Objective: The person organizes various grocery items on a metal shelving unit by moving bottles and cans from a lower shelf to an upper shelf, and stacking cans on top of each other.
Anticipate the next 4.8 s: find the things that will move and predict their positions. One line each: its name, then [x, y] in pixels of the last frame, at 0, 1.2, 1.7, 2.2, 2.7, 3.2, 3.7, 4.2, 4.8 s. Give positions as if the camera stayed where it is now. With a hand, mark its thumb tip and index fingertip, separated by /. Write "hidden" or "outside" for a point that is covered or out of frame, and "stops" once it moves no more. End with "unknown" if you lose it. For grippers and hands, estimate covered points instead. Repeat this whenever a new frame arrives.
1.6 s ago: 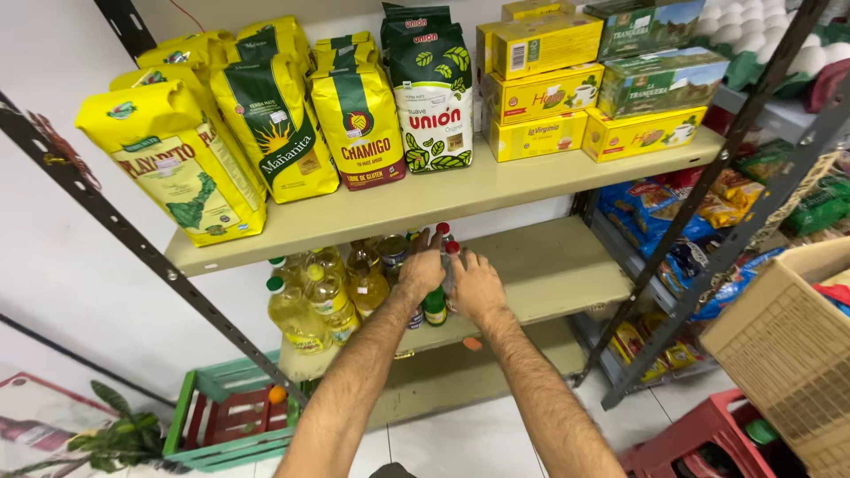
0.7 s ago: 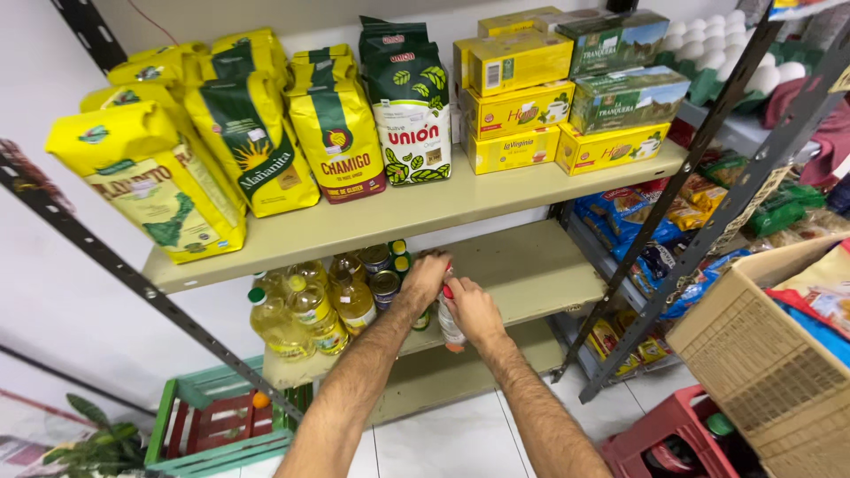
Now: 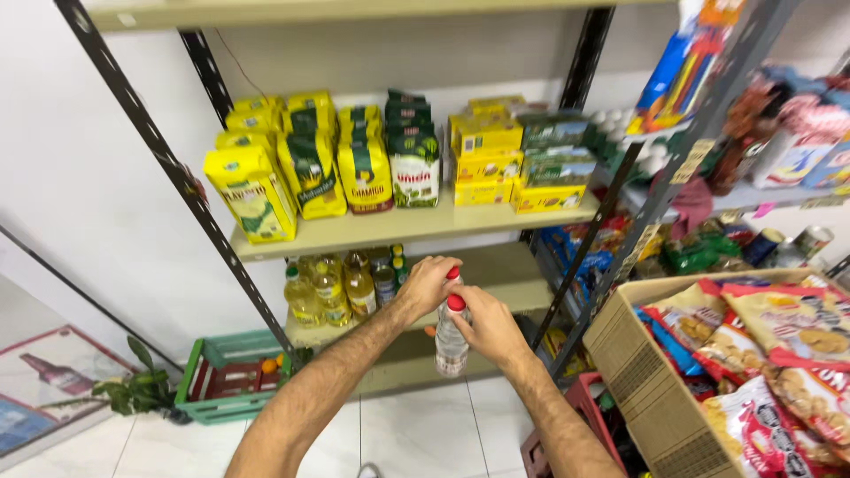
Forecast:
clear vinegar bottle with red cap: [446, 295] outside outside outside outside hidden hidden hidden hidden
clear vinegar bottle with red cap: [452, 340] outside outside outside outside outside outside outside outside
left hand: [455, 283]/[460, 266] outside outside outside outside outside outside outside outside
right hand: [453, 317]/[447, 290] outside outside outside outside outside outside outside outside

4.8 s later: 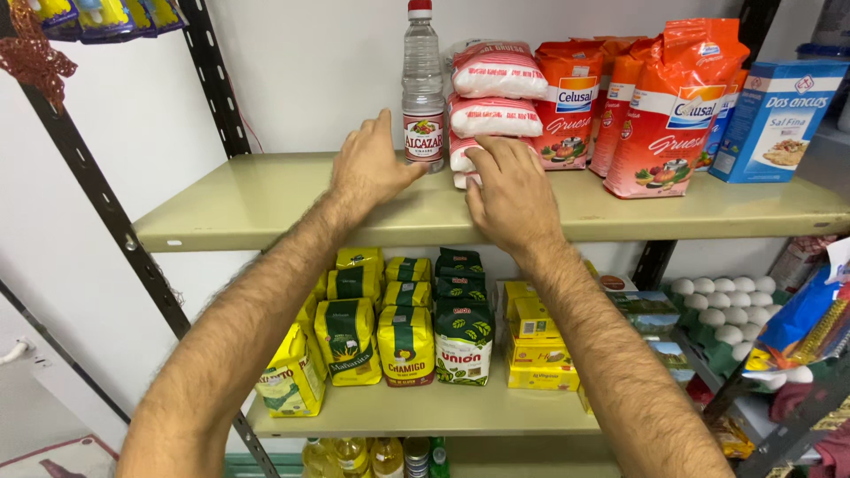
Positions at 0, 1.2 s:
left hand: [430, 168]/[387, 115] outside
right hand: [472, 182]/[467, 153] outside

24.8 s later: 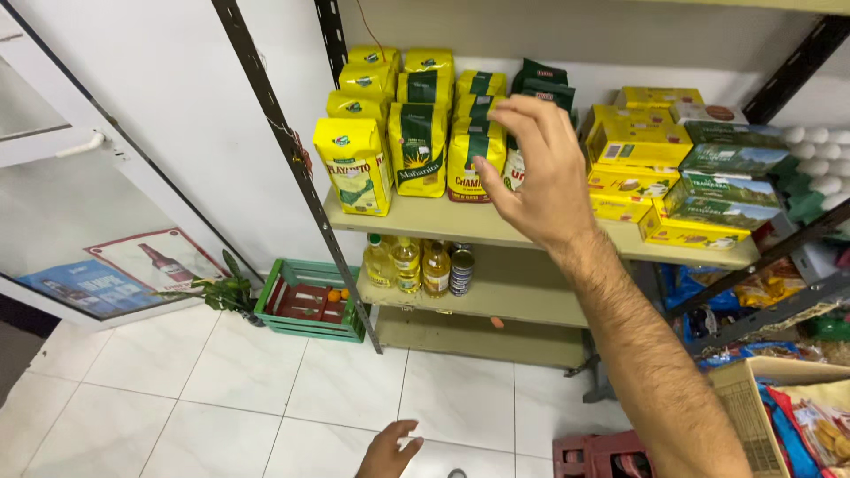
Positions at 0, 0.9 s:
left hand: [423, 434]/[420, 418] [448, 414]/[446, 400]
right hand: [479, 153]/[492, 115] [472, 344]/[485, 318]

